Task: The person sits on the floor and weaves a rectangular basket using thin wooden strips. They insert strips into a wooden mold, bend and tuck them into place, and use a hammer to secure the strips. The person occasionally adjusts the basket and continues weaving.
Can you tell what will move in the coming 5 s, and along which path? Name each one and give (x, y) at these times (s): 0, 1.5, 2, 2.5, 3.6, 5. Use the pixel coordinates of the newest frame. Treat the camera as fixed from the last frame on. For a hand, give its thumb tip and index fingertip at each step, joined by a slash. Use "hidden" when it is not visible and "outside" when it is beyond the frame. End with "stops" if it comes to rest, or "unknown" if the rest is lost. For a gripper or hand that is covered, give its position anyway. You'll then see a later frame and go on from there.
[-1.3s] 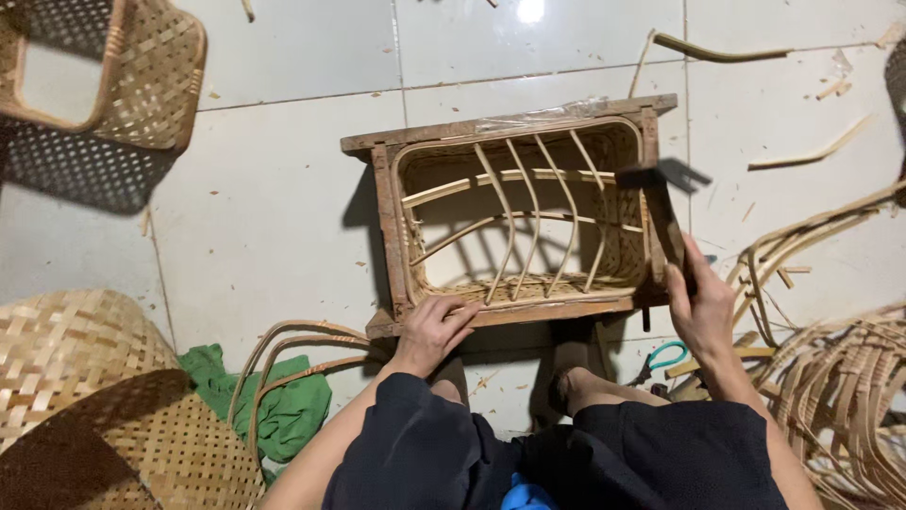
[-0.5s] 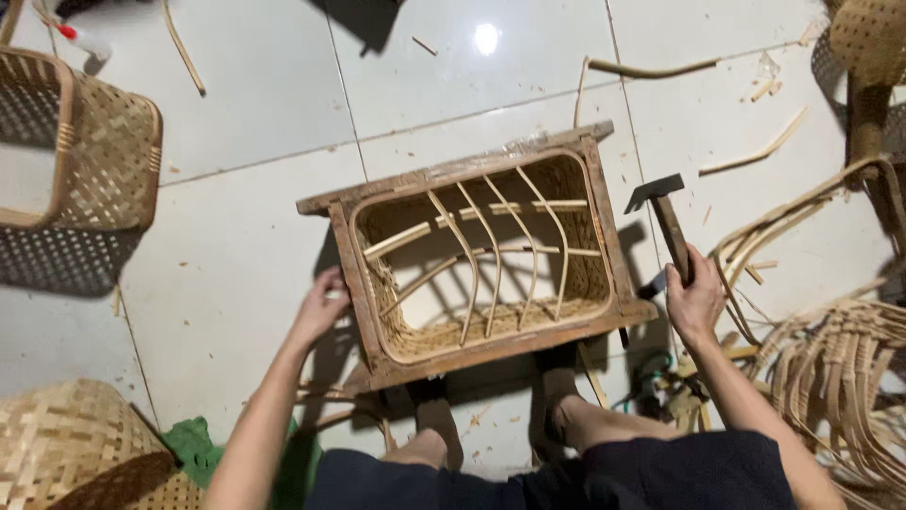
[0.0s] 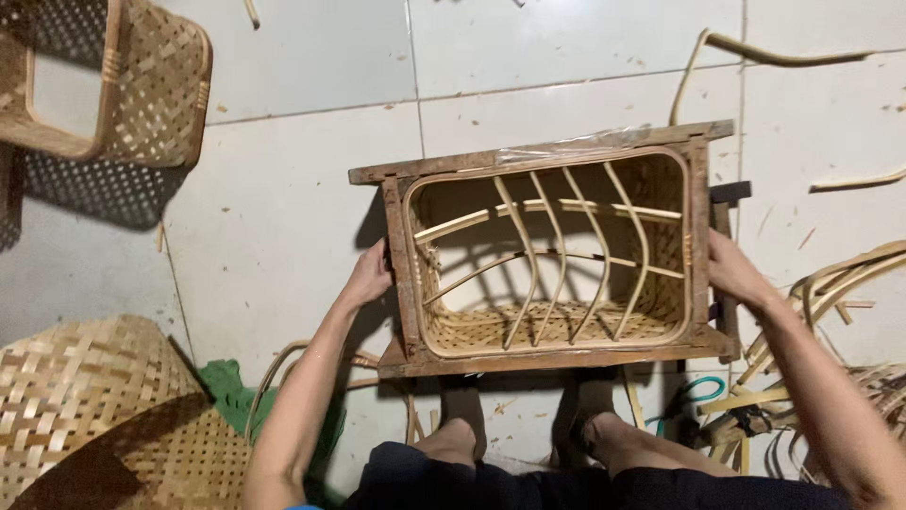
claw hammer: (723, 234) hidden hidden hidden (718, 237) (851, 207)
wooden mold with braced basket: (546, 255) (536, 205) (535, 215) (534, 226) stops
short bamboo stick: hidden (433, 403) (433, 403) (433, 403) hidden (254, 416)
left hand: (418, 260)/(412, 223) (319, 308)/(307, 288) (429, 440)/(412, 417) (415, 440)/(404, 427) (405, 419)/(381, 400) (209, 435)/(208, 434)
right hand: (666, 253)/(664, 223) (694, 226)/(706, 220) unknown

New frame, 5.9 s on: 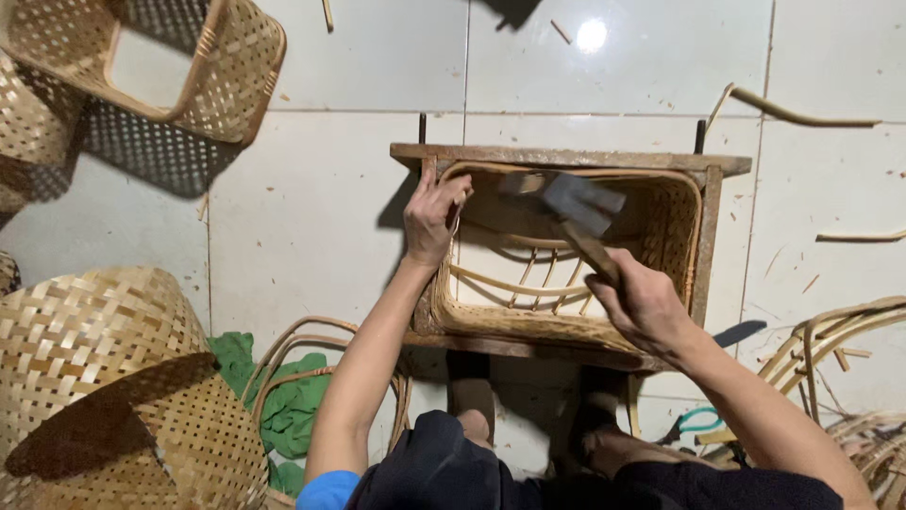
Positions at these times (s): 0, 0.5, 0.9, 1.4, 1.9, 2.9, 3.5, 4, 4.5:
claw hammer: (585, 234) (511, 226) (572, 239) (562, 236) (529, 229) (592, 282) (777, 260) (770, 332) (755, 333)
wooden mold with braced basket: (569, 255) (569, 255) (569, 255) (569, 255) (569, 255) (569, 255) (569, 255) (569, 255) (548, 265)
short bamboo stick: (462, 198) (463, 201) (464, 204) (466, 207) (464, 193) (455, 291) (289, 323) hidden hidden
left hand: (471, 185)/(472, 173) (476, 180)/(477, 167) (509, 198)/(514, 187) (475, 193)/(473, 187) (475, 198)/(464, 187) (465, 297)/(454, 285) (337, 313)/(338, 315) (390, 401)/(390, 394) (426, 249)/(418, 213)
right hand: (595, 282)/(598, 259) (562, 267)/(556, 238) (597, 290)/(599, 256) (588, 295)/(592, 267) (559, 283)/(557, 254) (596, 347)/(596, 332) (735, 317)/(745, 305) (749, 347)/(775, 343) (668, 269)/(674, 230)

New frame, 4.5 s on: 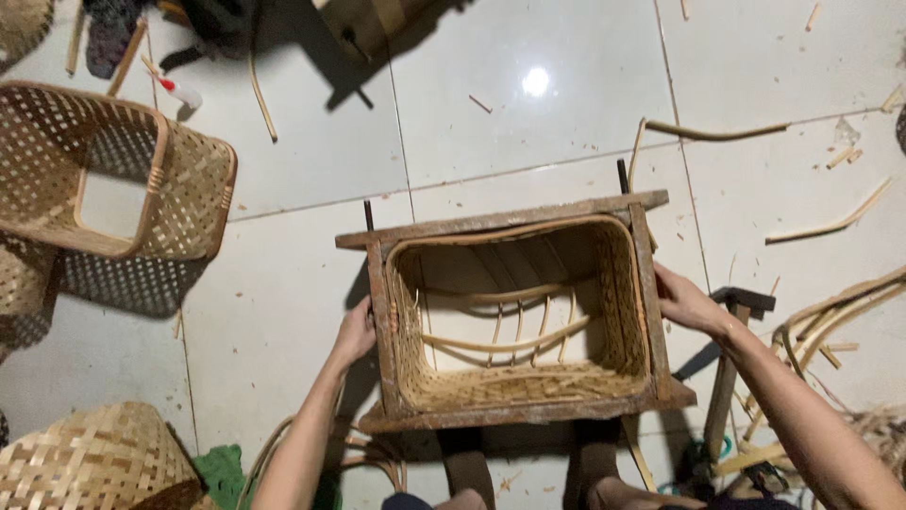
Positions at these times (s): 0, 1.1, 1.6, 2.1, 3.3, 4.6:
wooden mold with braced basket: (514, 315) (497, 288) (497, 293) (498, 300) (363, 215) (210, 197)
rectangular woven basket: (110, 173) (110, 173) (110, 173) (110, 173) (110, 173) outside
left hand: (397, 320)/(384, 286) (340, 278)/(350, 258) (397, 262)/(425, 217) (614, 408)/(638, 351) (368, 223)/(331, 188) (145, 258)/(104, 241)
right hand: (635, 295)/(632, 255) (626, 262)/(622, 240) (618, 273)/(619, 248) (612, 175)/(664, 118) (618, 264)/(622, 232) (380, 257)/(343, 234)

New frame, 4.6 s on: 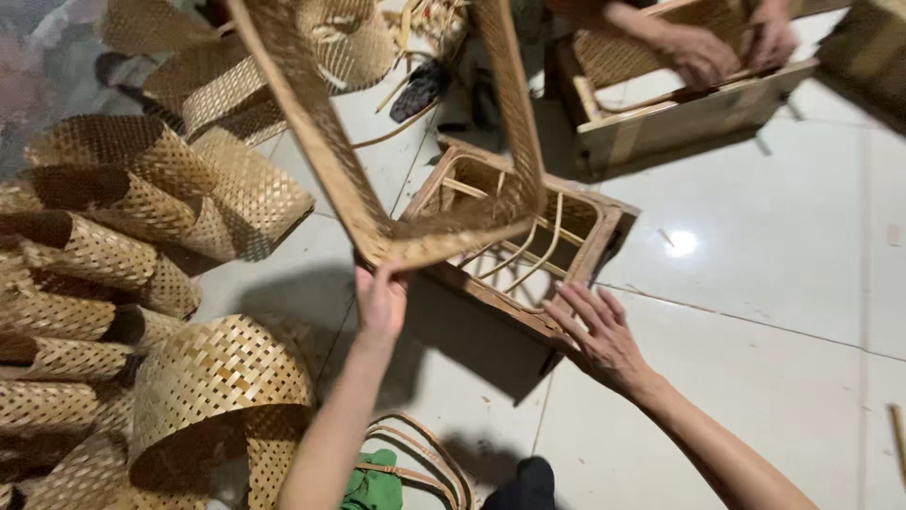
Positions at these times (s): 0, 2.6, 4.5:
wooden mold with braced basket: (512, 244) hidden (506, 304)

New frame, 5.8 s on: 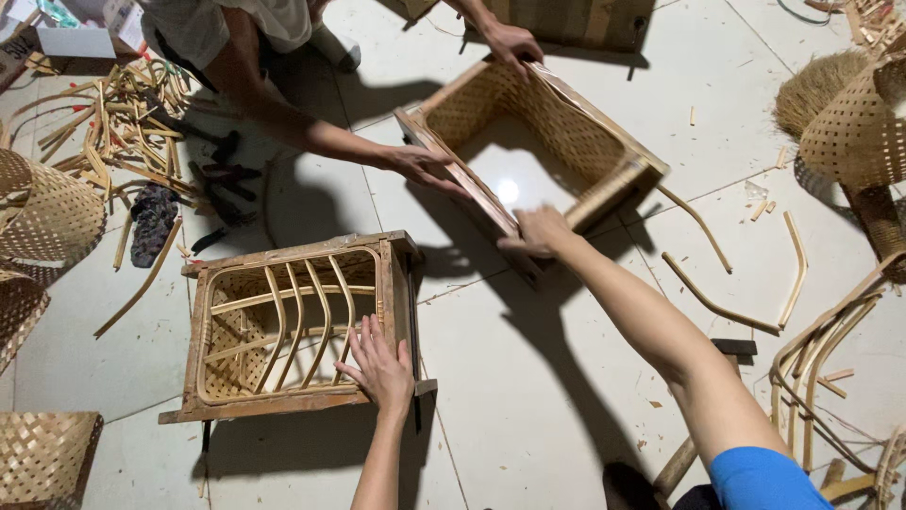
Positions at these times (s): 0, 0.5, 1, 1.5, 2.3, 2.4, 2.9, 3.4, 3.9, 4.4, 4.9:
wooden mold with unbraced basket: (531, 153) (585, 246) (614, 330) (563, 396) (567, 410) (567, 408) (569, 412) (569, 407) (568, 405) (567, 402) (562, 408)
left hand: (403, 339)/(369, 313) (378, 333)/(344, 300) (503, 366)/(517, 347) outside/(512, 481) (532, 345)/(525, 316) (531, 344)/(525, 313) (533, 345)/(528, 317) (449, 363)/(446, 352) (441, 363)/(451, 348) (438, 362)/(450, 348) (483, 409)/(473, 384)
right hand: (498, 245)/(518, 208) (586, 355)/(590, 324) (655, 460)/(634, 406) (684, 473)/(658, 458) (549, 334)/(533, 321) (544, 329)/(528, 317) (549, 317)/(532, 316) (546, 327)/(532, 314) (526, 337)/(496, 331) (517, 327)/(519, 301) (636, 367)/(639, 329)

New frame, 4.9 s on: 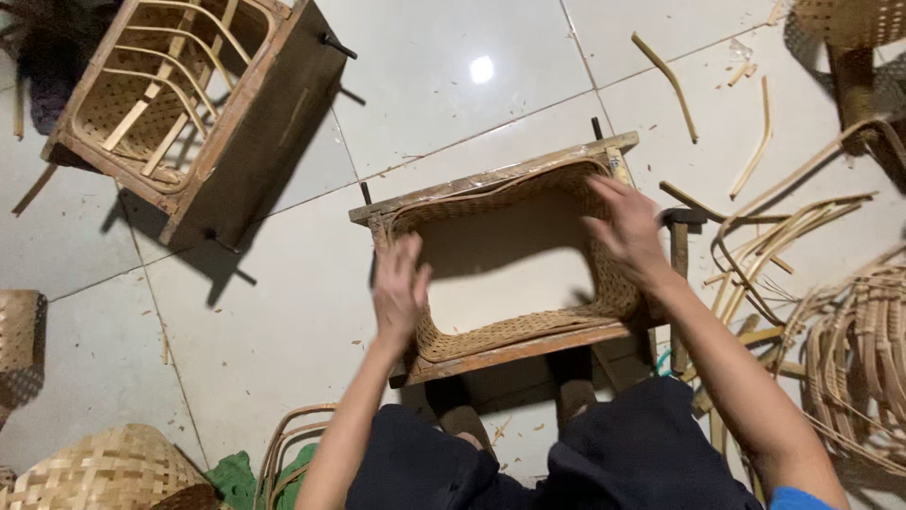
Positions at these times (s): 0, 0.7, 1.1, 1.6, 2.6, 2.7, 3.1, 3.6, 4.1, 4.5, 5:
wooden mold with unbraced basket: (507, 262) (493, 280) (490, 283) (511, 271) (508, 250) stops
rectangular rattan hoop: (813, 229) (813, 229) (807, 232) (855, 187) (547, 266) (547, 269) (525, 264) (507, 261) (500, 271) stops
left hand: (431, 264)/(421, 240) (509, 381)/(510, 344) (506, 379)/(507, 345) (514, 348)/(514, 301) (545, 324)/(558, 323) (543, 325)/(557, 323) (533, 336)/(543, 325) (520, 324)/(523, 318) (485, 237)/(481, 221) (487, 239)/(490, 238) (479, 226)/(486, 231)
right hand: (580, 221)/(587, 183) (849, 406)/(870, 396) (744, 327)/(759, 309) (812, 271)/(817, 260) (570, 188)/(574, 182) (567, 194)/(569, 187) (546, 180)/(552, 160) (621, 186)/(601, 182) (617, 242)/(583, 208) (605, 264)/(572, 221) (556, 297)/(545, 280)

